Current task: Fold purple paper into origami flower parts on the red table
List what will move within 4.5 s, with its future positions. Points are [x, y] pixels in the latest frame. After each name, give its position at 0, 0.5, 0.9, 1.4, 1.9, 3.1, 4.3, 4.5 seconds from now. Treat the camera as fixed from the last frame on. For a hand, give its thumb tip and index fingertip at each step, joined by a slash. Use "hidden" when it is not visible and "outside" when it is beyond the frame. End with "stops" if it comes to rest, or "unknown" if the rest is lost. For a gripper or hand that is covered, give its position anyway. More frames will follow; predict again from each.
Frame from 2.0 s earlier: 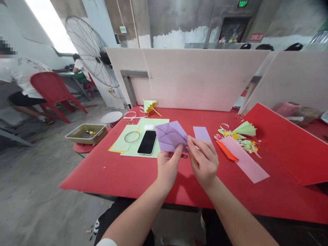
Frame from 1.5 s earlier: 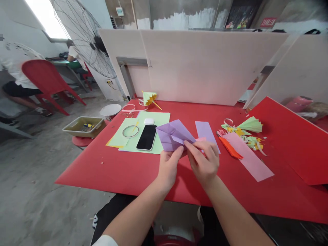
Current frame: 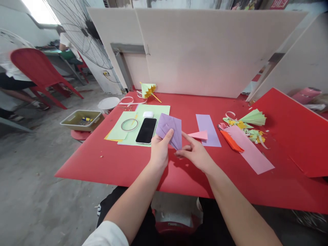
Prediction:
folded purple origami paper: [171, 130] [173, 133] [175, 137] [189, 140] [196, 138] [196, 140] stops
left hand: [173, 130]/[173, 129] [174, 130]/[175, 133] [174, 131]/[173, 135] [191, 144]/[176, 123] [195, 151]/[190, 130] [189, 143]/[178, 124] [192, 150]/[195, 145] [195, 157]/[199, 151]
right hand: [178, 151]/[181, 131] [174, 153]/[173, 153] [174, 151]/[172, 150] [192, 136]/[192, 136] [199, 133]/[198, 131] [194, 141]/[193, 137] [198, 139]/[202, 120] unknown

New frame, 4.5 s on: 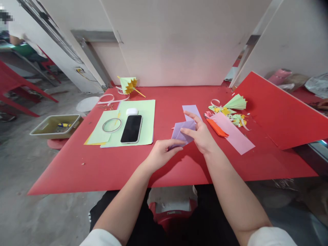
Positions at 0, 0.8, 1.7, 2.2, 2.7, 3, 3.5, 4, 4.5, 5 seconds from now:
folded purple origami paper: [182, 133] [177, 128] [181, 135] [189, 130] [187, 129] [176, 124] [170, 127] [172, 131] [176, 130] [177, 127]
left hand: [182, 149]/[185, 142] [179, 143]/[180, 140] [181, 150]/[186, 145] [178, 147]/[185, 142] [178, 144]/[181, 133] [166, 135]/[170, 129] [166, 133]/[168, 131] [167, 135]/[172, 134] [174, 138]/[176, 133] [174, 138]/[175, 133]

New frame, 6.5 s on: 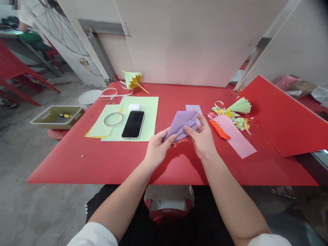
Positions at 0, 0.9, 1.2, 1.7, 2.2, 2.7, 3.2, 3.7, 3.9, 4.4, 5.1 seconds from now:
folded purple origami paper: [182, 124] [182, 125] [182, 125] [182, 126] [182, 126] [184, 125] [191, 121] [196, 119] [193, 120] [199, 119] [189, 122]
left hand: [177, 134]/[178, 128] [177, 134]/[178, 126] [177, 135]/[167, 118] [178, 138]/[181, 136] [178, 138]/[181, 136] [180, 139]/[181, 135] [177, 136]/[173, 127] [174, 137]/[173, 125] [177, 138]/[173, 126] [173, 136]/[169, 122] [180, 138]/[178, 130]
right hand: [185, 127]/[192, 112] [185, 126]/[192, 113] [185, 127]/[191, 114] [184, 127]/[190, 115] [182, 128]/[181, 131] [183, 127]/[183, 130] [192, 122]/[191, 124] [196, 120]/[196, 120] [194, 121]/[194, 121] [199, 119]/[199, 118] [188, 124]/[187, 125]

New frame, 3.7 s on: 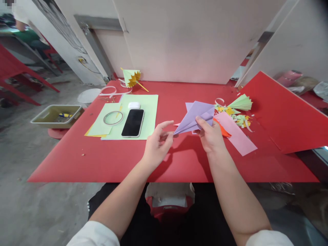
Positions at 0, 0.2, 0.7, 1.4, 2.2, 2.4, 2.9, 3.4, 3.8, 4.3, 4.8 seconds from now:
folded purple origami paper: [196, 117] [194, 118] [199, 116] [189, 120] [183, 124] [182, 124] [182, 124] [182, 125] [182, 124] [192, 119] [197, 117]
left hand: [175, 135]/[173, 123] [177, 136]/[173, 124] [173, 134]/[169, 120] [180, 136]/[178, 128] [178, 134]/[178, 135] [178, 134]/[178, 135] [178, 134]/[178, 136] [178, 134]/[177, 137] [178, 135]/[168, 120] [174, 136]/[169, 121] [170, 132]/[166, 117]
right hand: [196, 117]/[196, 117] [194, 118]/[195, 119] [200, 116]/[199, 116] [188, 121]/[187, 123] [187, 122]/[187, 123] [187, 122]/[186, 124] [186, 123]/[185, 122] [184, 124]/[183, 126] [183, 124]/[182, 125] [193, 118]/[195, 119] [198, 117]/[199, 118]

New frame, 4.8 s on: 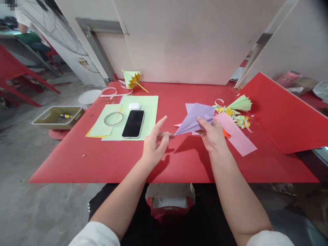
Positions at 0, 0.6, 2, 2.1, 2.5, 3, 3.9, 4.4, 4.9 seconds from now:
folded purple origami paper: [196, 118] [185, 124] [178, 127] [178, 127] [178, 127] [181, 128] [178, 131] [191, 123] [189, 132]
left hand: [170, 133]/[166, 118] [178, 136]/[170, 118] [176, 134]/[176, 138] [177, 135]/[176, 139] [177, 134]/[176, 139] [179, 136]/[178, 140] [181, 139]/[181, 136] [178, 138]/[176, 140] [166, 156]/[168, 154]
right hand: [197, 118]/[198, 119] [185, 124]/[186, 126] [182, 130]/[186, 117] [186, 128]/[191, 115] [197, 119]/[198, 110] [182, 133]/[184, 115] [180, 136]/[182, 114] [191, 125]/[201, 106] [191, 134]/[202, 116]

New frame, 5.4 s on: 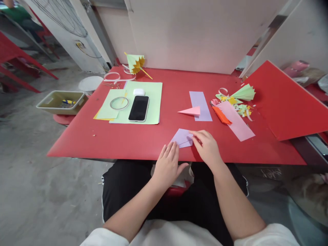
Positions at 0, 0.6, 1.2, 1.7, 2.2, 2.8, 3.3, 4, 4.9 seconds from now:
left hand: [187, 163]/[179, 145] [169, 162]/[169, 148] [186, 162]/[181, 146] [187, 162]/[183, 147] [185, 164]/[182, 146] [183, 161]/[182, 147] [170, 160]/[169, 145] [191, 168]/[188, 146] [173, 164]/[171, 144]
right hand: [192, 139]/[187, 132] [185, 156]/[182, 143] [187, 155]/[185, 146] [193, 147]/[187, 143] [184, 144]/[182, 144] [185, 144]/[184, 143] [190, 144]/[188, 143] [192, 144]/[191, 142] [189, 144]/[187, 143]

